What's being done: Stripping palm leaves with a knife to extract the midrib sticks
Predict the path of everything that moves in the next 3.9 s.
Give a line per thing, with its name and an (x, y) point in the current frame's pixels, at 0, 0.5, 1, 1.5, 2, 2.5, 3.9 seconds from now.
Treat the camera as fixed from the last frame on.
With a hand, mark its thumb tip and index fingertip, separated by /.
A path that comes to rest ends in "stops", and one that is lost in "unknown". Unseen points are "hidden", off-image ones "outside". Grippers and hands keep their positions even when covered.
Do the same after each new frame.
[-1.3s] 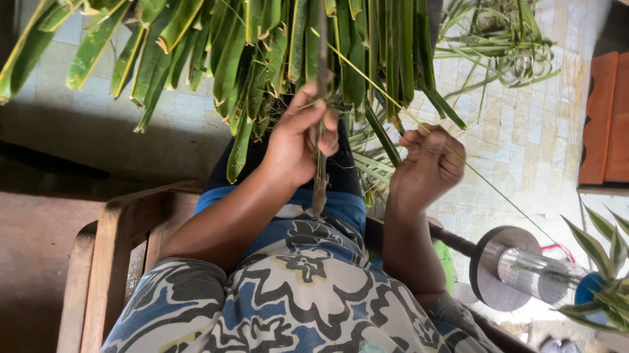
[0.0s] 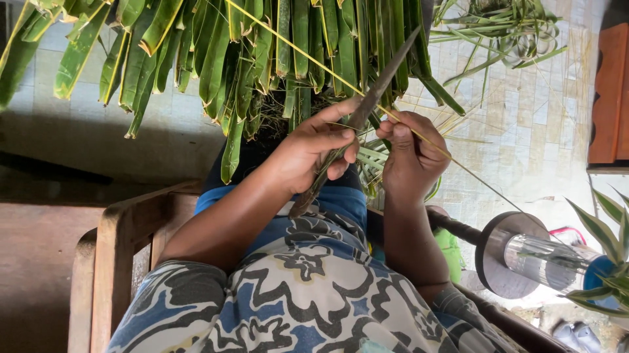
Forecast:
long-bladed knife: (358, 120) (340, 104) (363, 122) (364, 126) (337, 102) (357, 114) (354, 111)
left hand: (349, 135)/(362, 99) (333, 118)/(341, 81) (352, 138)/(367, 101) (350, 144)/(367, 107) (330, 118)/(342, 77) (346, 132)/(358, 93) (341, 130)/(350, 99)

